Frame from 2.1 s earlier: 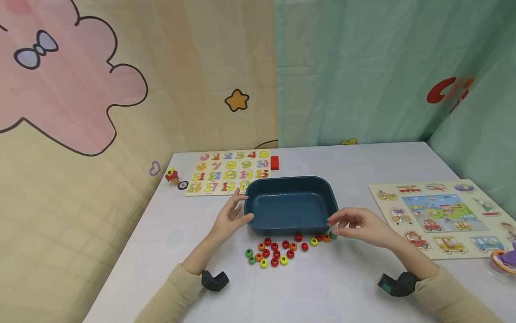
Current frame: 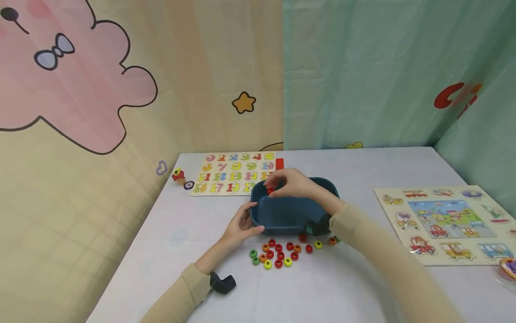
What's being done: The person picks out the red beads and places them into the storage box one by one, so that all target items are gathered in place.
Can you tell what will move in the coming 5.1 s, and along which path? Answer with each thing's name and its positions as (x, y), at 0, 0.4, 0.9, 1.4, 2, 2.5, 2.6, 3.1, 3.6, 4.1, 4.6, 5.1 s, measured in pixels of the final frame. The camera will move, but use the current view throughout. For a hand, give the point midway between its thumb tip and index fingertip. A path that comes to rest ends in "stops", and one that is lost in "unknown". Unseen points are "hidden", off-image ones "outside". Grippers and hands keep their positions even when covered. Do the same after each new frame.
red bead: (270, 191) (265, 196) (264, 202) stops
red bead: (309, 249) (309, 249) (309, 249) (309, 249) (309, 249) (310, 250) (307, 245) (281, 191) (270, 198) (270, 202) stops
right hand: (266, 193) (261, 198) (260, 202) (278, 195) (306, 254) (305, 254) (303, 248) (277, 193) (267, 196) (266, 201) (275, 191) (299, 242)

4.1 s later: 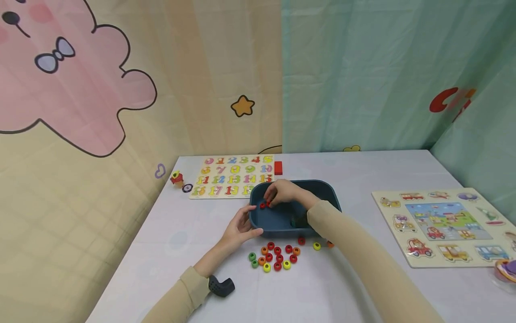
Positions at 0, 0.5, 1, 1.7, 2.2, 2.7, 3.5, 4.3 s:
red bead: (302, 240) (302, 240) (302, 240) (303, 245) (309, 257) (286, 221) (274, 200) (275, 205)
right hand: (265, 203) (274, 194) (298, 244) (300, 249) (304, 261) (283, 223) (269, 200) (274, 193)

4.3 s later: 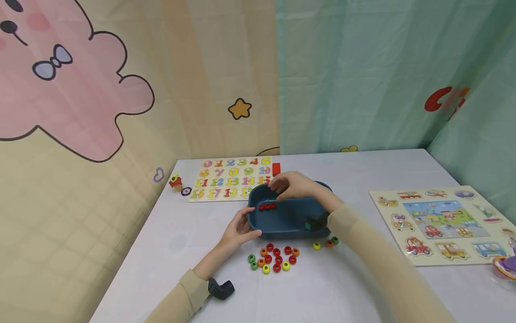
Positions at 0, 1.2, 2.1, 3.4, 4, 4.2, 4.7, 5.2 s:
red bead: (293, 260) (293, 262) (285, 215) (281, 204) stops
right hand: (272, 195) (291, 264) (283, 218) (278, 205) (277, 203) (283, 232) (286, 255) (284, 254)

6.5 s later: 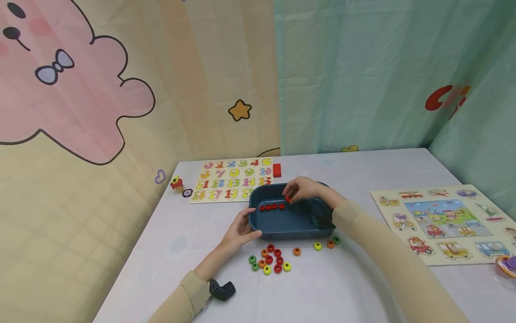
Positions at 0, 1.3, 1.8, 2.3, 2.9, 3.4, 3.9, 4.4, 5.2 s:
red bead: (280, 261) (280, 261) (279, 259) (278, 258) (266, 204) (264, 212) (265, 220) stops
right hand: (285, 200) (278, 247) (275, 263) (273, 262) (264, 206) (259, 213) (260, 199) (277, 230) (275, 252)

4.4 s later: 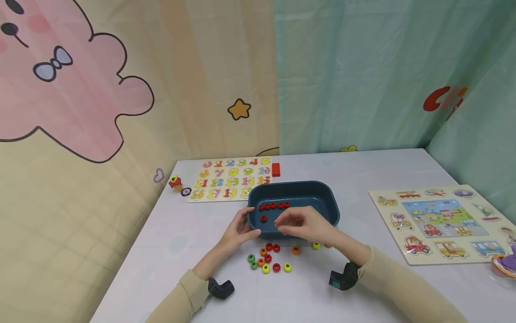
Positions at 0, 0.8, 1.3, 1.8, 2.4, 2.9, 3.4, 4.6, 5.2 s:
red bead: (277, 248) (276, 248) (277, 250) (276, 240) (266, 206) (269, 217) stops
red bead: (269, 247) (269, 247) (269, 247) (269, 247) (269, 247) (269, 247) (269, 247) (271, 248) (274, 229)
right hand: (277, 229) (274, 251) (274, 253) (274, 244) (265, 208) (266, 218) (266, 212) (268, 252) (272, 233)

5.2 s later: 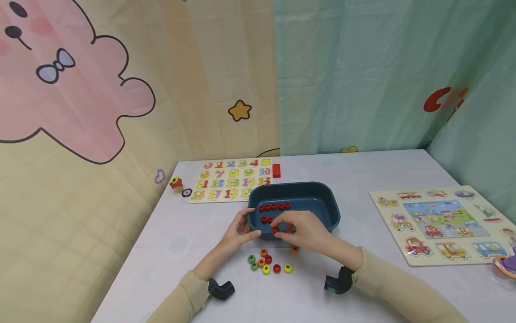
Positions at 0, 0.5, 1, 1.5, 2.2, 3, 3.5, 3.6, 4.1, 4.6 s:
red bead: (274, 230) (278, 204) (277, 216) stops
red bead: (268, 259) (268, 259) (268, 259) (268, 259) (268, 259) (268, 257) (274, 232) (277, 221) (284, 209) (286, 216)
right hand: (272, 234) (274, 207) (274, 217) (273, 209) (265, 261) (264, 261) (272, 236) (275, 224) (282, 212) (282, 217)

